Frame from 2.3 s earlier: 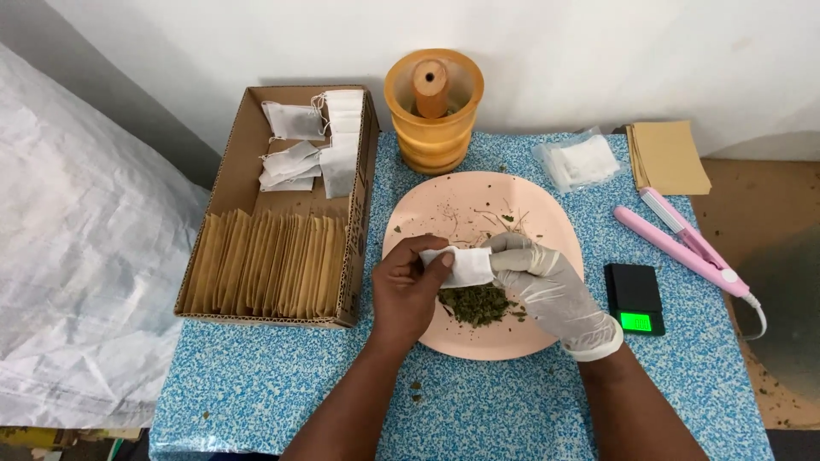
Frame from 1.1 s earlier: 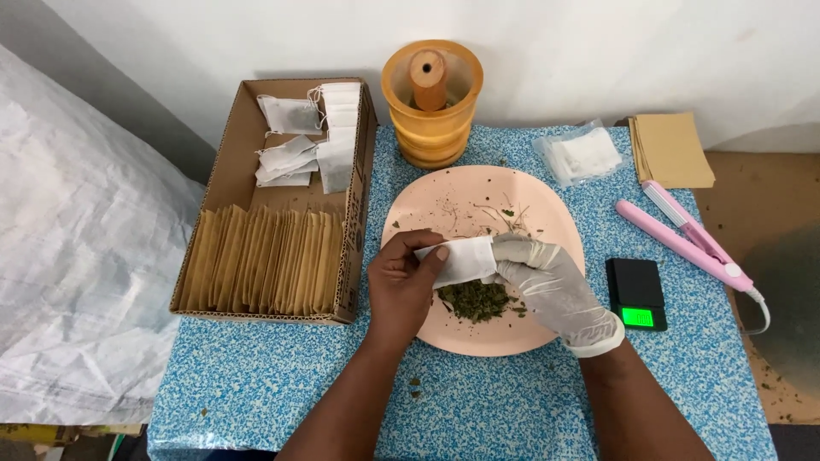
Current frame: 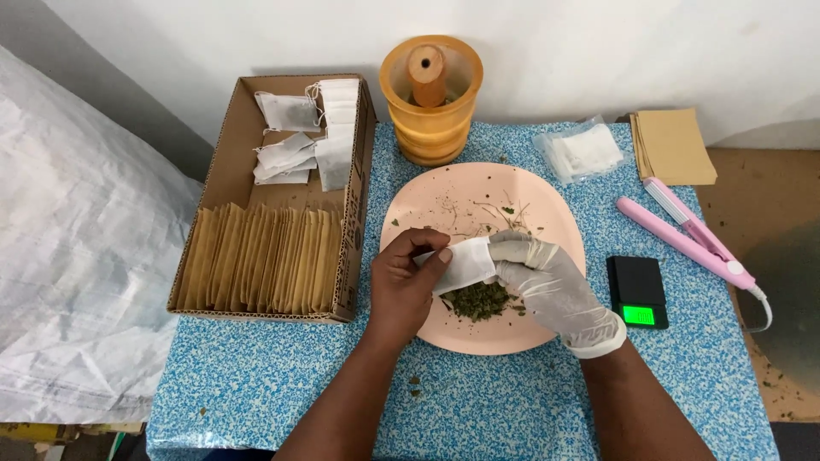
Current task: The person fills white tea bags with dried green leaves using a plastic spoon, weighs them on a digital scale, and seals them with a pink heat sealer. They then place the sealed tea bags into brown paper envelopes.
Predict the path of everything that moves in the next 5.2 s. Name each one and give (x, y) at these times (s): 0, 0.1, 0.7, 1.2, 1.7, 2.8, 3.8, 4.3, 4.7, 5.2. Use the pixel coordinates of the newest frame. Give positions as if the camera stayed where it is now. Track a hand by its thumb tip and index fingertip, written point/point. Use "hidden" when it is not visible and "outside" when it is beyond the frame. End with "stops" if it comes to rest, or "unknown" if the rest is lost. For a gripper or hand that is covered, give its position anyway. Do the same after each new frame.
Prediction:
left hand: (445, 251)/(445, 241) (443, 249)/(445, 242) (445, 251)/(448, 243) (445, 248)/(447, 241) (445, 247)/(445, 239) (452, 250)/(450, 236) (438, 244)/(435, 232) (444, 249)/(442, 240) (447, 249)/(449, 247) (451, 255)/(462, 251)
right hand: (483, 253)/(475, 237) (483, 255)/(475, 242) (482, 258)/(471, 259) (472, 257)/(465, 251) (483, 266)/(470, 258) (476, 263)/(471, 252) (487, 256)/(483, 241) (481, 266)/(491, 245) (477, 269)/(480, 234) (470, 266)/(480, 218)

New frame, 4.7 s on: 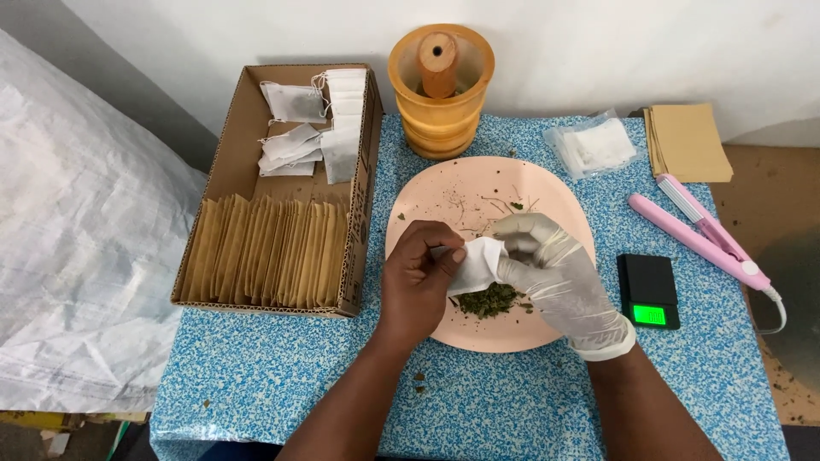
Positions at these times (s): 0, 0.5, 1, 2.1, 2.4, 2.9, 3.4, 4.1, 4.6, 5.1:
left hand: (456, 244)/(458, 243) (461, 251)/(472, 247) (461, 251)/(461, 237) (461, 253)/(459, 239) (466, 254)/(464, 239) (462, 253)/(458, 238) (461, 249)/(459, 237) (470, 255)/(467, 242) (455, 244)/(460, 238) (470, 257)/(468, 245)
right hand: (486, 266)/(490, 230) (480, 262)/(490, 213) (497, 247)/(486, 229) (506, 264)/(478, 244) (505, 266)/(481, 243) (499, 266)/(481, 239) (495, 265)/(479, 234) (487, 267)/(479, 232) (488, 264)/(484, 227) (485, 265)/(486, 225)

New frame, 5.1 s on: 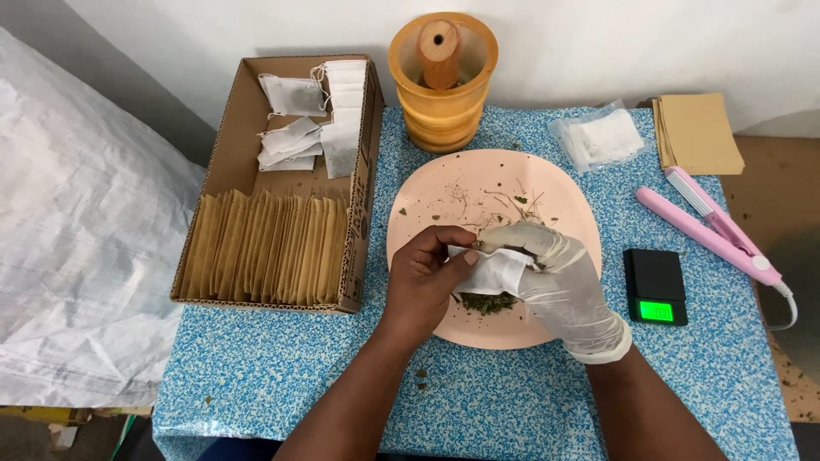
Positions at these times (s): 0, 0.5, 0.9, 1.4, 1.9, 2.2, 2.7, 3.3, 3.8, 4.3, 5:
white tea bag: (488, 271) (477, 266) (468, 254) (482, 261) (474, 262) (477, 243) (469, 250) (477, 264) (482, 258) (471, 250) (465, 241)
left hand: (472, 252)/(470, 240) (449, 240)/(452, 230) (433, 233)/(444, 223) (472, 253)/(476, 234) (447, 240)/(463, 238) (471, 245)/(471, 232) (452, 239)/(466, 242) (469, 252)/(463, 240) (472, 253)/(478, 246) (463, 241)/(473, 237) (454, 239)/(464, 239)
right hand: (487, 260)/(489, 220) (488, 258)/(494, 217) (492, 256)/(492, 220) (494, 250)/(497, 213) (494, 251)/(499, 213) (487, 248)/(496, 231) (484, 254)/(503, 217) (490, 255)/(509, 208) (499, 246)/(520, 203) (504, 240)/(515, 210) (484, 264)/(473, 252)

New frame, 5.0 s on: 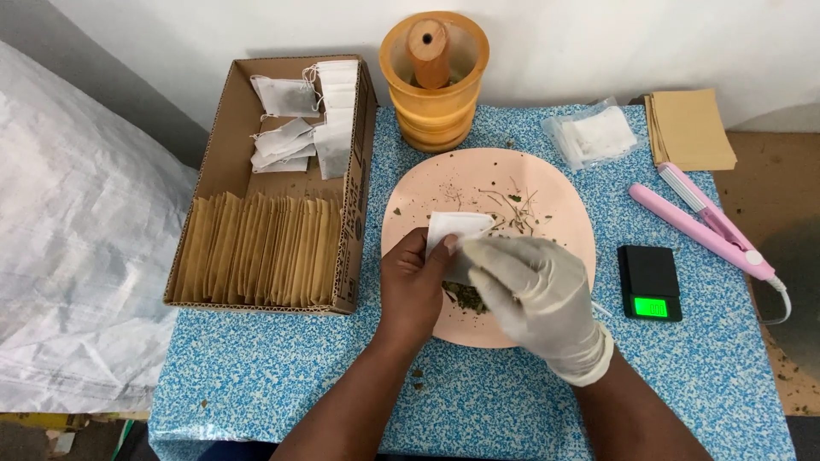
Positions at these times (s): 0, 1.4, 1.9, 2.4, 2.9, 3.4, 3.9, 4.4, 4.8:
white tea bag: (457, 239) (486, 266) (482, 264) (480, 283) (484, 272) (480, 274) (455, 252) (471, 231) (655, 210)
left hand: (447, 237)/(457, 238) (435, 231)/(464, 221) (472, 270)/(474, 225) (467, 262)/(467, 243) (461, 263)/(478, 250) (480, 270)/(463, 235) (441, 241)/(422, 216) (445, 244)/(426, 208) (451, 250)/(439, 217)
right hand: (475, 262)/(464, 250) (490, 257)/(495, 243) (483, 262)/(483, 244) (490, 267)/(487, 237) (489, 259)/(489, 228) (488, 258)/(489, 229) (470, 267)/(482, 205) (487, 258)/(492, 196) (674, 241)/(690, 174)

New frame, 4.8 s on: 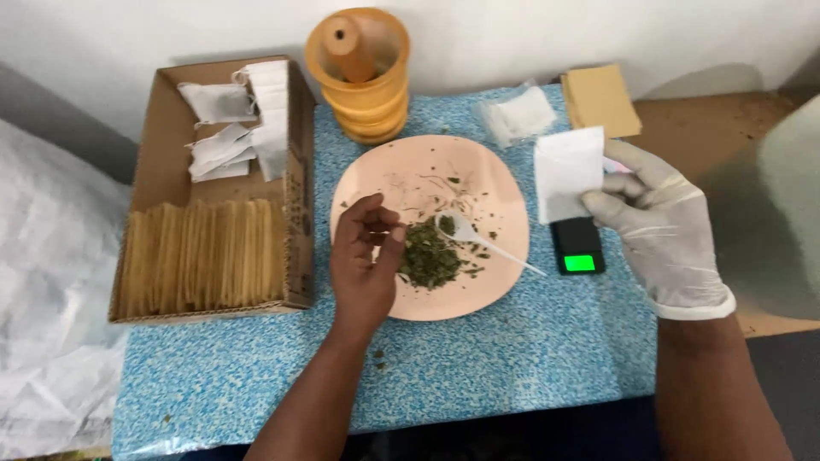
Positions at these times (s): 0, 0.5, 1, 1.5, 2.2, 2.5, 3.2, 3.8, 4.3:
white tea bag: (569, 174) (602, 210) (591, 218) (584, 225) stops
right hand: (586, 200)/(595, 140) (614, 232)/(632, 184) (604, 236)/(617, 189) (602, 235)/(613, 201) (643, 220)/(647, 193) (644, 220)/(648, 192) (643, 221)/(646, 195) (640, 222)/(645, 195) (614, 227)/(620, 197)

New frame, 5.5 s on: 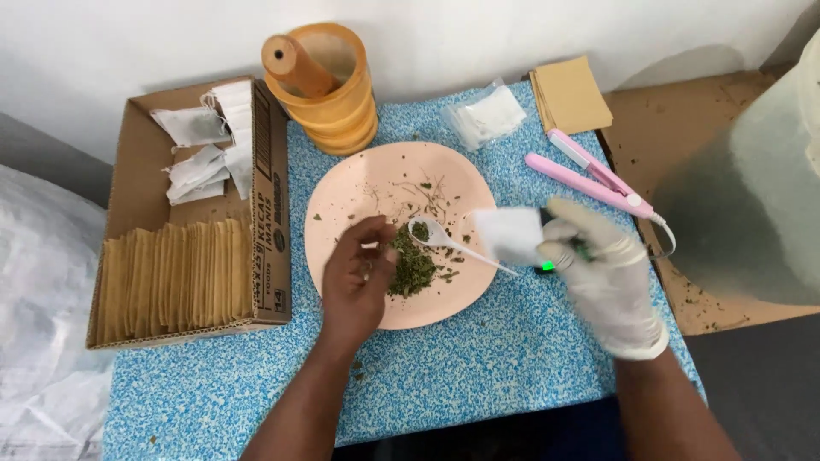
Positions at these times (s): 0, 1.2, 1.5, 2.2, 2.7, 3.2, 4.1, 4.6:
white tea bag: (509, 236) (415, 260) (397, 256) (396, 244) (411, 252) (409, 262) (405, 260) (381, 250)
pink heat sealer: (593, 178) (593, 178) (583, 174) (488, 237) (458, 246) (452, 247) (446, 250) (428, 238)
left hand: (388, 256)/(385, 220) (406, 264)/(405, 240) (386, 252)/(381, 239) (390, 247)/(387, 225) (402, 255)/(401, 232) (405, 258)/(404, 236) (406, 262)/(404, 238) (369, 259)/(367, 227)
right hand: (529, 247)/(548, 196) (576, 192)/(594, 159) (588, 198)/(593, 167) (483, 272)/(495, 189) (459, 273)/(467, 223) (454, 271)/(461, 229) (448, 267)/(455, 236) (431, 256)/(439, 221)

